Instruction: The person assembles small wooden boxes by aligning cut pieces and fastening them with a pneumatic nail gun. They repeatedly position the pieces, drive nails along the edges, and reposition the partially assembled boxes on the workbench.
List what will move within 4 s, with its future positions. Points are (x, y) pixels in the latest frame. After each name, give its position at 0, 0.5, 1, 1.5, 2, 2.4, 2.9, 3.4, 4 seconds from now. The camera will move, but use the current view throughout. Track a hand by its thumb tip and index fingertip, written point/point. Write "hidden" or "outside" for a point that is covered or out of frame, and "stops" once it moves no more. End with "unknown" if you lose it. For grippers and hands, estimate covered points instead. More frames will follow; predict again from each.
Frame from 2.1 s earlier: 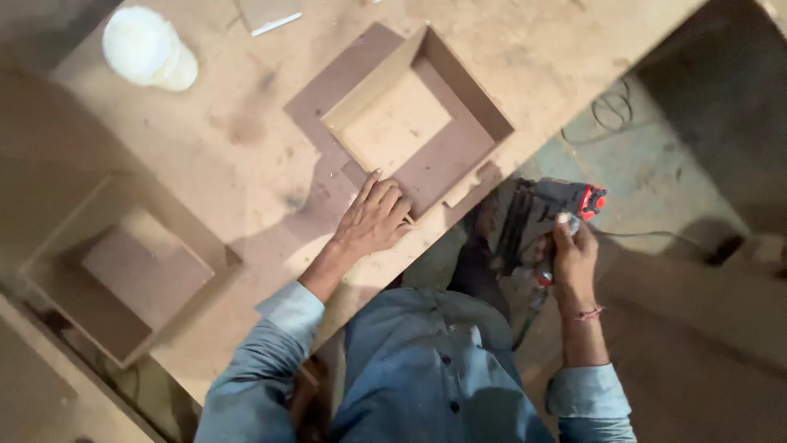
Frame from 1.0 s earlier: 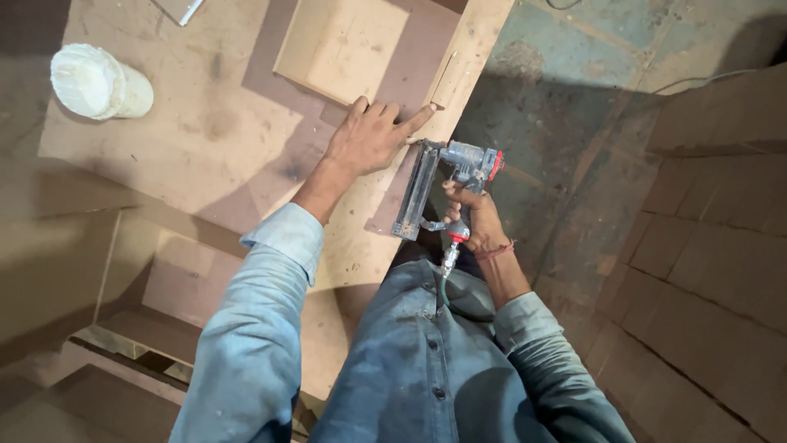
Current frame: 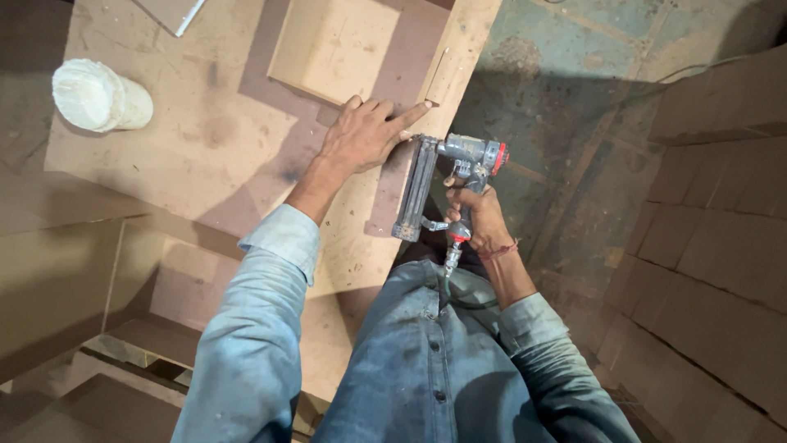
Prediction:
grey and red pneumatic nail gun: (450, 180) (458, 179) (461, 184) (429, 216) (431, 217) (429, 219) (428, 216) (446, 232) (529, 20)
open wooden box frame: (364, 52) (367, 52) (373, 86) stops
left hand: (404, 136)/(428, 106) (405, 120)/(423, 104) (376, 130)/(381, 114) (406, 208)/(391, 198) (408, 209)/(396, 200) (407, 209)/(394, 199) (404, 207)/(390, 195) (370, 219)/(365, 215) (301, 188)/(302, 186)
right hand: (454, 195)/(450, 185) (454, 196)/(451, 183) (470, 195)/(452, 182) (410, 257)/(426, 213) (408, 256)/(429, 218) (410, 256)/(429, 218) (407, 257)/(428, 214) (435, 268)/(456, 212) (532, 48)/(548, 16)

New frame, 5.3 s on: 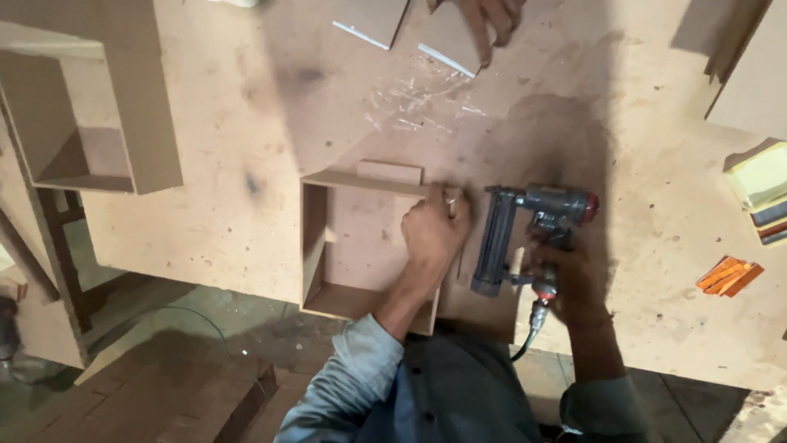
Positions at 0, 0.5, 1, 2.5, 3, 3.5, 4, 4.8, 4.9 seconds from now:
grey and red pneumatic nail gun: (531, 231) (510, 230) (508, 225) (511, 234) (522, 157) (489, 119) (488, 122) (499, 131) (505, 135)
open wooden box frame: (371, 252) (365, 253) (360, 254) (368, 256) (391, 255) (402, 253) stops
left hand: (460, 191)/(447, 190) (458, 193)/(451, 186) (454, 191)/(449, 189) (459, 213)/(431, 187) (466, 211)/(412, 175) stops
right hand: (537, 250)/(534, 234) (517, 250)/(509, 236) (515, 241)/(505, 230) (513, 253)/(513, 245) (537, 161)/(530, 156) (509, 109)/(512, 112) (501, 114)/(494, 107) (521, 129)/(518, 126) (532, 130)/(530, 125)

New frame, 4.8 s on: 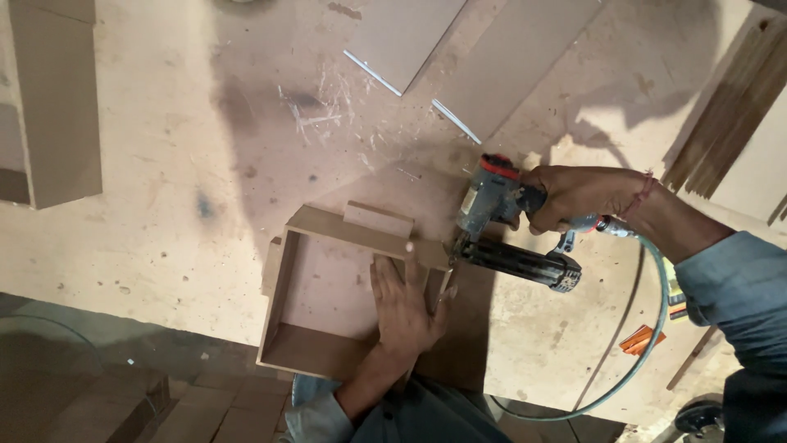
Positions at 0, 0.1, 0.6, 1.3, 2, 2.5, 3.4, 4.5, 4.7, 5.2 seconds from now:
grey and red pneumatic nail gun: (507, 225) (508, 227) (532, 288) (526, 304) (370, 133) (370, 148) (361, 148) (316, 155) (272, 190) (143, 257)
open wooden box frame: (354, 299) (354, 302) (332, 331) (302, 303) (291, 236) (300, 206) (278, 198) (277, 288) (268, 312) (228, 318)
left hand: (450, 292)/(407, 245) (451, 292)/(407, 246) (293, 246)/(254, 206) (314, 220)/(309, 195) (300, 210)/(296, 193) (307, 203)/(305, 201) (302, 201)/(247, 169) (289, 247)/(257, 196) (270, 304)/(253, 242) (108, 246)/(92, 200)
right hand: (533, 233)/(523, 223) (539, 234)/(532, 223) (523, 301)/(543, 290) (509, 324)/(527, 313) (376, 138)/(378, 133) (386, 147)/(377, 135) (380, 157)/(390, 152) (315, 146)/(332, 173) (261, 216)/(278, 183) (91, 282)/(150, 243)

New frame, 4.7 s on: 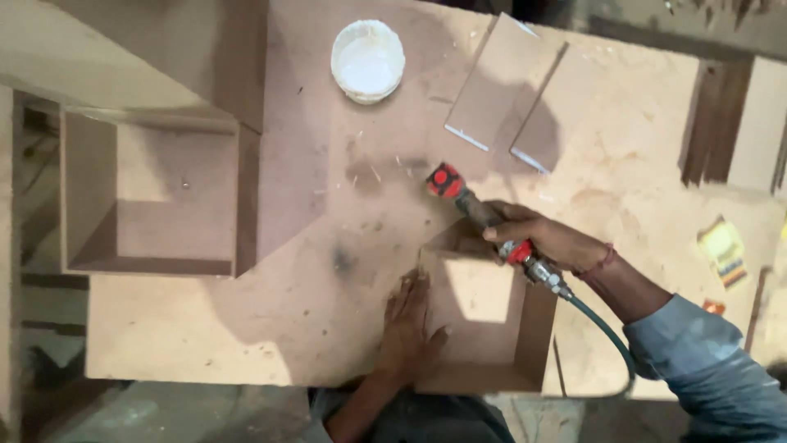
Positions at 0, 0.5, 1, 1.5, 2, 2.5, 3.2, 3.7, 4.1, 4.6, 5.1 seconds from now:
grey and red pneumatic nail gun: (480, 219) (330, 320) (338, 304) (339, 294) (340, 289) (334, 290) (338, 290) (344, 298) (371, 339) (636, 376) (663, 279)
open wooden box frame: (482, 320) (447, 333) (447, 333) (447, 333) (447, 333) (447, 333) (447, 333) (447, 333) (447, 333) (482, 338) (497, 295)
left hand: (444, 333)/(422, 281) (311, 301)/(301, 263) (328, 273)/(342, 253) (328, 272)/(340, 251) (329, 265)/(341, 247) (328, 265)/(339, 246) (330, 266)/(341, 247) (332, 272)/(342, 249) (347, 292)/(347, 262) (422, 322)/(419, 292) (418, 275)/(409, 252)
right hand: (488, 234)/(470, 218) (313, 329)/(353, 290) (322, 318)/(368, 288) (326, 317)/(372, 290) (323, 314)/(373, 285) (321, 316)/(373, 284) (322, 315)/(378, 287) (321, 321)/(382, 288) (369, 370)/(426, 328) (633, 395)/(629, 365) (668, 289)/(667, 280)

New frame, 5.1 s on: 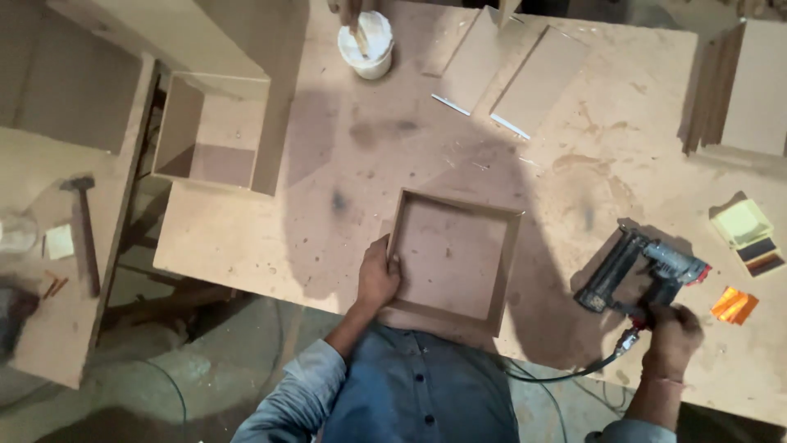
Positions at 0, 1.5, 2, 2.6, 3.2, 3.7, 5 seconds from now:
grey and red pneumatic nail gun: (642, 273) (598, 239) stops
open wooden box frame: (453, 262) (146, 106) (151, 100) (158, 83) stops
plain wooden side panel: (628, 47) (628, 47) (628, 47) (628, 47) (628, 47) outside (467, 234)
left hand: (394, 256)/(388, 234) (145, 133)/(140, 108) (154, 138)/(148, 108) (135, 131)/(135, 123) (333, 231)/(336, 225) (393, 253)/(389, 247) (358, 221)/(358, 202)
right hand: (667, 302)/(671, 296) (252, 112)/(252, 93) (259, 112)/(254, 92) (294, 123)/(316, 99) (567, 172)/(611, 149) (708, 137)/outside (473, 276)/(477, 274)

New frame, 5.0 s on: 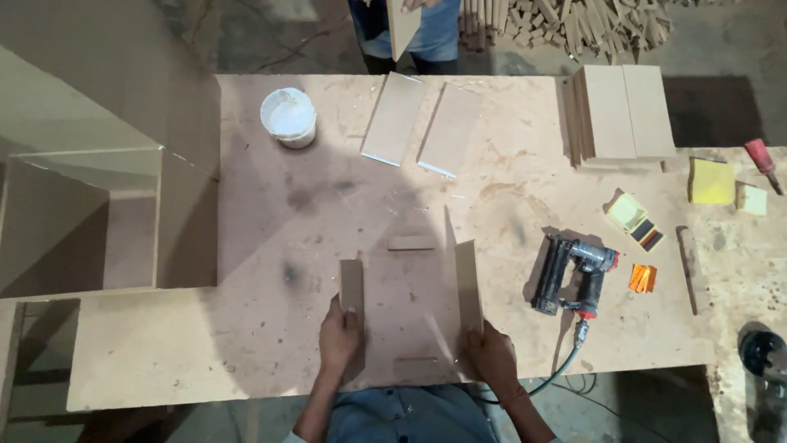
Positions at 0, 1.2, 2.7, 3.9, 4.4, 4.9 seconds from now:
plain wooden side panel: (352, 293) (367, 288) (372, 319) (366, 309) (370, 305) (374, 310)
plain wooden side panel: (469, 295) (482, 317) (482, 317) (471, 310) (477, 300) (483, 302)
wooden panel with glued ends: (392, 119) (400, 116) (418, 260) (430, 266) (430, 257) (431, 257)
left hand: (350, 311)/(344, 292) (368, 303)/(356, 283) (374, 296)/(364, 258) (368, 284)/(361, 246) stops
right hand: (474, 329)/(475, 326) (373, 130)/(427, 114) (445, 269)/(432, 258) (474, 295)/(480, 276) (477, 284)/(486, 253) (481, 287)/(479, 243)

